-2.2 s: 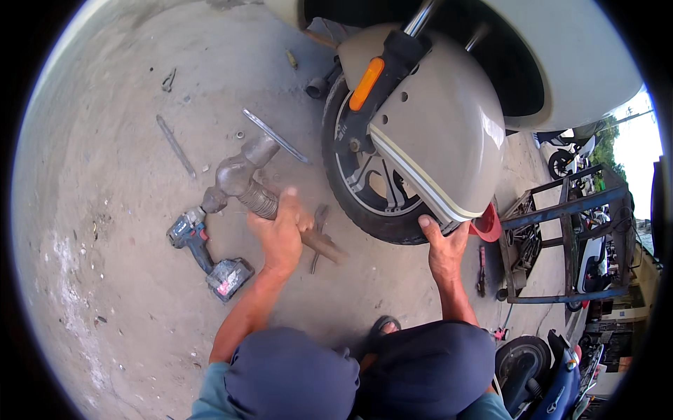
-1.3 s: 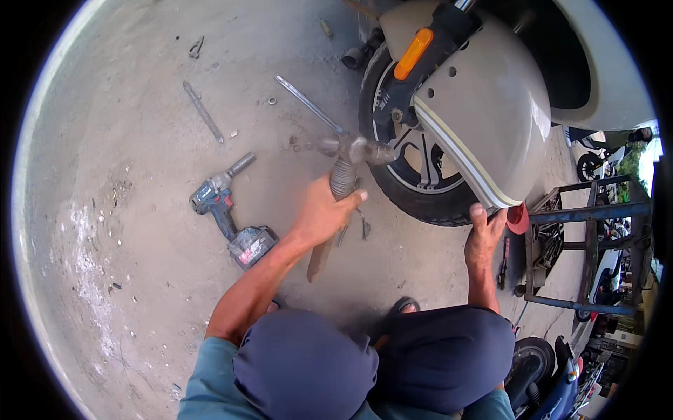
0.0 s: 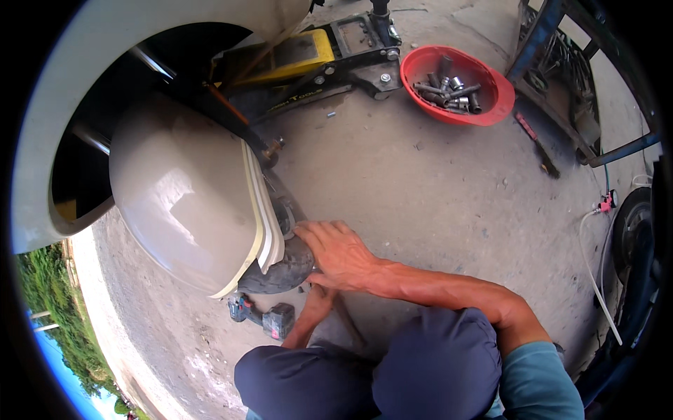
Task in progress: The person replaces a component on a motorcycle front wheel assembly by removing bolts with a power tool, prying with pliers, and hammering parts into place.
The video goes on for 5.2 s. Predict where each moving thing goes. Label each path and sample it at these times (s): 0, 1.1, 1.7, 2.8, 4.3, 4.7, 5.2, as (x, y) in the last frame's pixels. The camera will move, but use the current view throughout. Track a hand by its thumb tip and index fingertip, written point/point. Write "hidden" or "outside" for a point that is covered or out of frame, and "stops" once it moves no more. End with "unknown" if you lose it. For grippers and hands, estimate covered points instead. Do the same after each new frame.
ball-peen hammer with wooden handle: (334, 301) (344, 281) (340, 276) (340, 273) (331, 277) stops
left hand: (339, 284)/(331, 279) (331, 285)/(330, 297) (326, 293)/(323, 292) (328, 292)/(329, 297) (162, 350)/(162, 344) unknown
right hand: (315, 278)/(301, 228) (555, 125)/(557, 114) (533, 91)/(540, 85) (544, 92)/(538, 81) (612, 148)/(624, 142) (619, 175)/(628, 149) unknown

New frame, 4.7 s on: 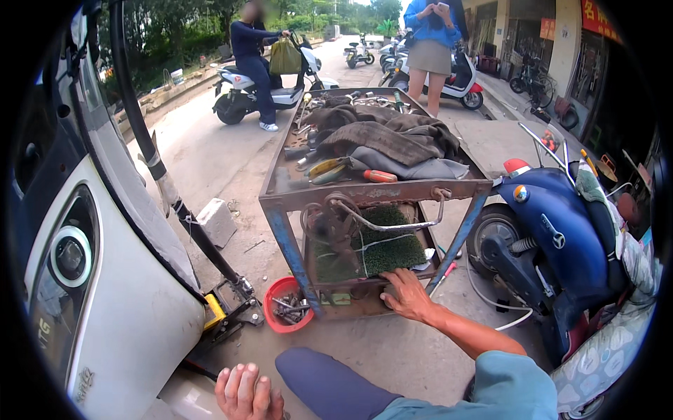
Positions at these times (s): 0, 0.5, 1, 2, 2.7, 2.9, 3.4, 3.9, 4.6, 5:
dark-handled screwdriver: hidden hidden (336, 135) (336, 135) (334, 137) (334, 137) (332, 138) (334, 136) (334, 136) (321, 143)
dark grey-brown rags: (387, 141) (387, 141) (388, 111) (401, 96) stops
red-handled screwdriver: hidden hidden (347, 145) (347, 145) (357, 150) (385, 152) (404, 157) stops
left hand: (274, 393)/(265, 381) (336, 232)/(316, 184) (337, 236)/(315, 183) (340, 240)/(318, 185) stops
right hand: (386, 297)/(386, 278) (442, 195)/(437, 163) (390, 100)/(368, 86) (369, 114)/(359, 111) (349, 142)/(334, 137) (362, 138)/(356, 139) (344, 144)/(331, 142) (351, 149)/(342, 147) (348, 149)/(348, 146) (348, 138)/(328, 132)

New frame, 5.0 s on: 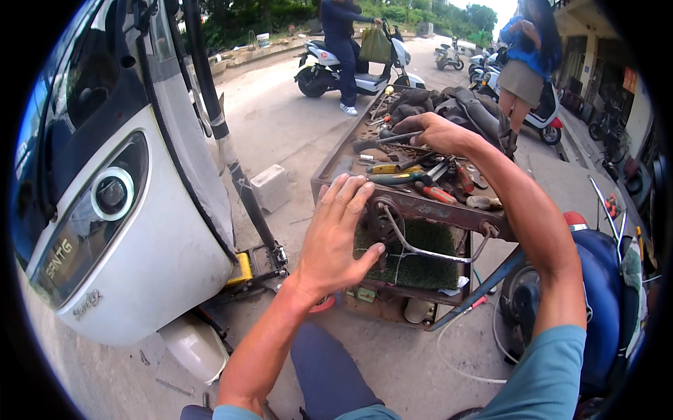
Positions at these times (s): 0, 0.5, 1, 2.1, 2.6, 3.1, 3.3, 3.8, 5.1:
ball-peen hammer with wooden handle: hidden hidden hidden (291, 393) (222, 414) (139, 389) (156, 382) (152, 396) (171, 379)
dark-handled screwdriver: (383, 141) (363, 198) (321, 309) (190, 364) (190, 363) (188, 358) (192, 358) (198, 366) (204, 376)
left hand: (374, 247)/(369, 184) (376, 244)/(368, 186) (247, 405)/(243, 360) (182, 368)/(185, 361) (184, 367)/(186, 361) (182, 366)/(187, 357) (184, 364)/(186, 356) (192, 371)/(194, 365) (196, 380)/(200, 371)
right hand: (412, 142)/(394, 131) (394, 130)/(388, 124) (316, 316)/(322, 292) (287, 401)/(293, 392) outside/(221, 408) (139, 388)/(136, 389) (155, 383)/(153, 379) (152, 392)/(149, 397) (167, 372)/(166, 379)

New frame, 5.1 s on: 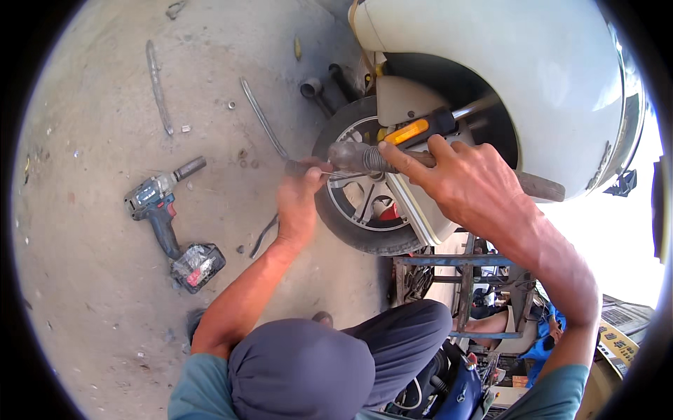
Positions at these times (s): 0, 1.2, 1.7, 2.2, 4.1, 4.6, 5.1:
ball-peen hammer with wooden handle: (410, 164) (370, 125) (360, 152) (367, 154) (322, 254) (315, 277) (307, 275)
dark-handled screwdriver: (312, 171) (329, 162) hidden hidden (223, 214) (272, 225) (315, 224)
left hand: (317, 168)/(319, 161) (343, 162)/(347, 157) (349, 166)/(341, 176) (349, 170)/(343, 168) (226, 210)/(223, 205) (264, 233)/(255, 214) (348, 270)/(347, 213)
right hand: (442, 168)/(390, 142) (415, 143)/(350, 96) (388, 155)/(326, 134) (400, 175)/(342, 132) (317, 266)/(327, 257) (336, 295)/(336, 276) (360, 268)/(360, 243)

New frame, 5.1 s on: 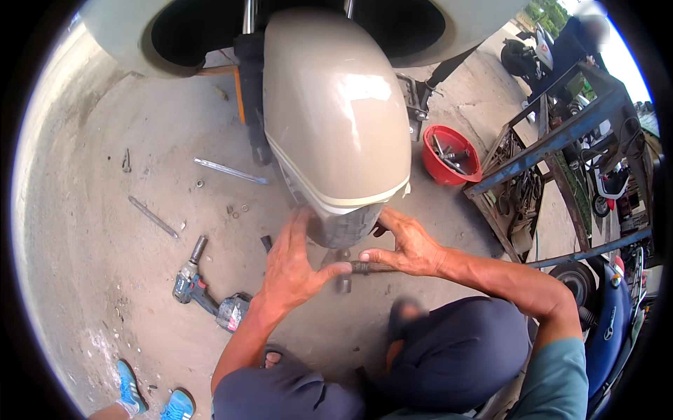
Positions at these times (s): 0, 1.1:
left hand: (349, 265)/(305, 210) (318, 254)/(269, 214)
right hand: (362, 258)/(365, 221) (344, 135)/(354, 159)

